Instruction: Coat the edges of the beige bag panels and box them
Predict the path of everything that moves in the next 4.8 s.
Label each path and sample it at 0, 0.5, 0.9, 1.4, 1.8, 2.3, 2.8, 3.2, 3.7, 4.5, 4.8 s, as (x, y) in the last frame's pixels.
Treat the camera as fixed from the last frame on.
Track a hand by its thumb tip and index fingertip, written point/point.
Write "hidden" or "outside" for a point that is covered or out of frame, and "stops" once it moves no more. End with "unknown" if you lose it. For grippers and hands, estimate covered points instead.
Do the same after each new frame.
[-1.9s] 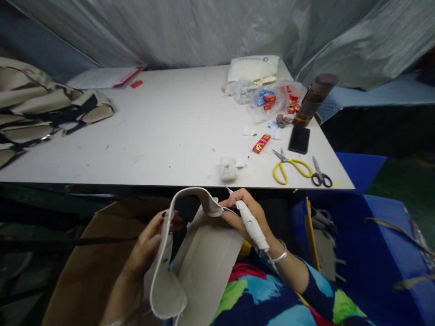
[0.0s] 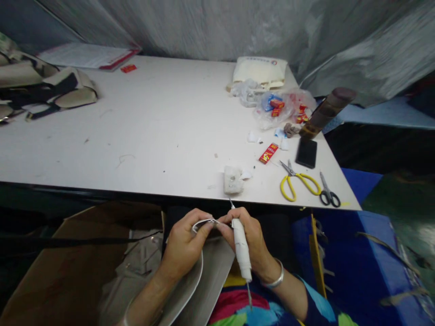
beige leather bag: (200, 272) (206, 252) (210, 243) (212, 237) (211, 236) (209, 237) stops
white-wrapped metal applicator tool: (241, 248) (277, 209) (259, 188) (250, 186) (255, 186) (258, 204) (254, 207) (254, 207) (253, 207) (251, 203) (251, 202)
small white glue bottle with red label: (247, 174) (247, 174) (247, 173) (244, 176) (246, 175) (248, 188) (245, 190) (245, 189) (244, 189) stops
left hand: (212, 221)/(214, 223) (218, 218)/(221, 223) (214, 213)/(217, 216) (214, 210)/(216, 215) (214, 209)/(215, 215) (214, 210)/(214, 215) stops
right hand: (220, 224)/(225, 222) (258, 192)/(253, 188) (252, 179)/(250, 169) (247, 177)/(241, 170) (249, 177)/(245, 172) (246, 191)/(247, 187) (245, 193)/(245, 190) (245, 193)/(246, 191) (246, 191)/(247, 192) (253, 187)/(246, 187) (255, 186)/(246, 187)

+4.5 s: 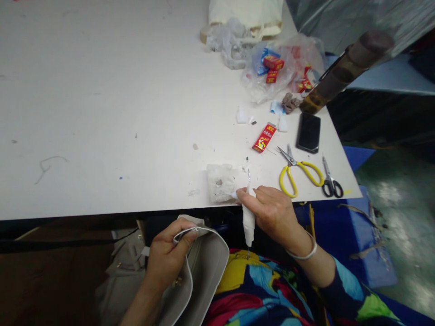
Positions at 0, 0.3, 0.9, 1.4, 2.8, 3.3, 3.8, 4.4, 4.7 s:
beige leather bag: (192, 273) (193, 273) (192, 273) (192, 274) (194, 274) (197, 279) (200, 280) (202, 293) (203, 294)
white-wrapped metal applicator tool: (248, 219) (248, 219) (249, 219) (250, 219) (248, 190) (294, 206) (274, 199) (267, 216) (259, 220)
small white glue bottle with red label: (236, 195) (235, 195) (235, 194) (235, 195) (238, 176) (241, 174) stops
left hand: (196, 229)/(196, 235) (196, 230)/(196, 234) (195, 230)/(196, 235) (196, 230)/(196, 235) (199, 231)/(199, 233) (204, 232)/(204, 229) (210, 231)/(210, 229) (216, 234)/(216, 231) (217, 234)/(219, 231)
right hand: (249, 196)/(239, 196) (252, 195)/(239, 197) (253, 195)/(240, 196) (253, 195)/(239, 196) (235, 177)/(233, 172) (258, 191)/(254, 185) (245, 195)/(247, 193) (237, 218)/(238, 218) (230, 225)/(232, 226)

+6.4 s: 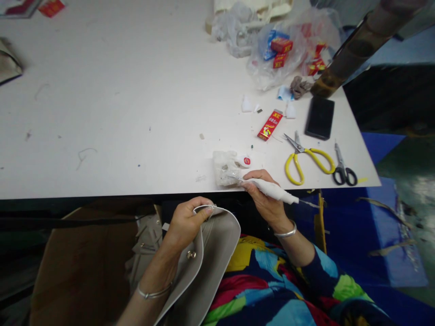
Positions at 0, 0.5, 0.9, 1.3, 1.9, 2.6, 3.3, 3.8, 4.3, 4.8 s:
beige leather bag: (204, 258) (205, 261) (207, 262) (206, 264) (206, 271) (197, 293) (180, 324) (99, 284) (120, 252) (128, 239)
white-wrapped metal applicator tool: (272, 190) (258, 198) (253, 197) (255, 238) (258, 237) (237, 243) (221, 265) (243, 259) (205, 243) (188, 235)
left hand: (213, 208)/(213, 209) (216, 211)/(217, 213) (217, 211)/(218, 213) (217, 212)/(215, 214) (214, 215)/(214, 216) (217, 230)/(214, 218) (192, 235)/(195, 227) (12, 306)/outside (54, 280)/(43, 286) (67, 269)/(61, 269)
right hand: (243, 182)/(245, 182) (228, 202)/(230, 205) (226, 202)/(230, 206) (225, 227)/(227, 228) (235, 219)/(229, 214) (217, 232)/(218, 226) (198, 243)/(200, 242) (213, 239)/(215, 232) (184, 232)/(187, 219) (181, 220)/(176, 219)

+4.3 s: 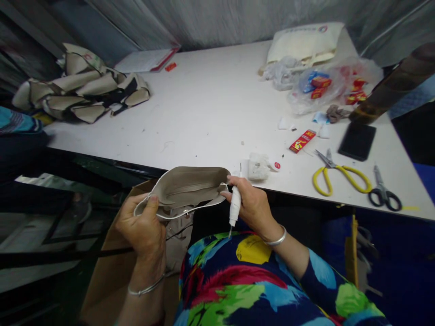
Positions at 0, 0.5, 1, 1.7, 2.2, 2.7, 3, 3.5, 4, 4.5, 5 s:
beige leather bag: (187, 191) (188, 190) (185, 193) (194, 211) (203, 205) stops
white-wrapped metal applicator tool: (235, 205) (223, 202) (224, 204) (227, 242) (230, 232) stops
left hand: (157, 193)/(151, 195) (159, 194)/(155, 194) (155, 199)/(151, 200) (163, 197)/(162, 196) (182, 193)/(182, 190) (182, 193)/(181, 192) (180, 193)/(180, 192) (178, 195)/(179, 193) (178, 195)/(179, 193) (178, 194)/(179, 193) (183, 193)/(181, 191)
right hand: (223, 193)/(226, 185) (220, 191)/(217, 188) (222, 199)/(214, 193) (224, 230)/(216, 230) (227, 222)/(221, 219) (227, 220)/(221, 217) (227, 220)/(222, 218) (228, 221)/(222, 218) (227, 220)/(221, 217) (227, 220)/(221, 218) (230, 223)/(221, 218)

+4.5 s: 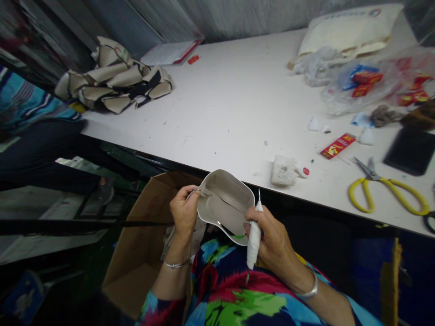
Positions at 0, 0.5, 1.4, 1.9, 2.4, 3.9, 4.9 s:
beige leather bag: (225, 206) (225, 205) (221, 207) (227, 206) (215, 245) (235, 217) (253, 231)
white-wrapped metal applicator tool: (254, 237) (254, 237) (256, 243) (266, 255) (283, 221) (342, 202) (329, 194)
left hand: (198, 191)/(198, 189) (203, 190)/(201, 188) (197, 182)/(201, 182) (220, 180)/(224, 166) (207, 210)/(201, 201) (256, 176)/(248, 179) (275, 196)/(269, 198)
right hand: (250, 225)/(245, 222) (253, 228)/(245, 223) (254, 232)/(246, 231) (255, 244)/(249, 245) (262, 212)/(268, 208) (310, 183)/(314, 183) (301, 181)/(303, 181)

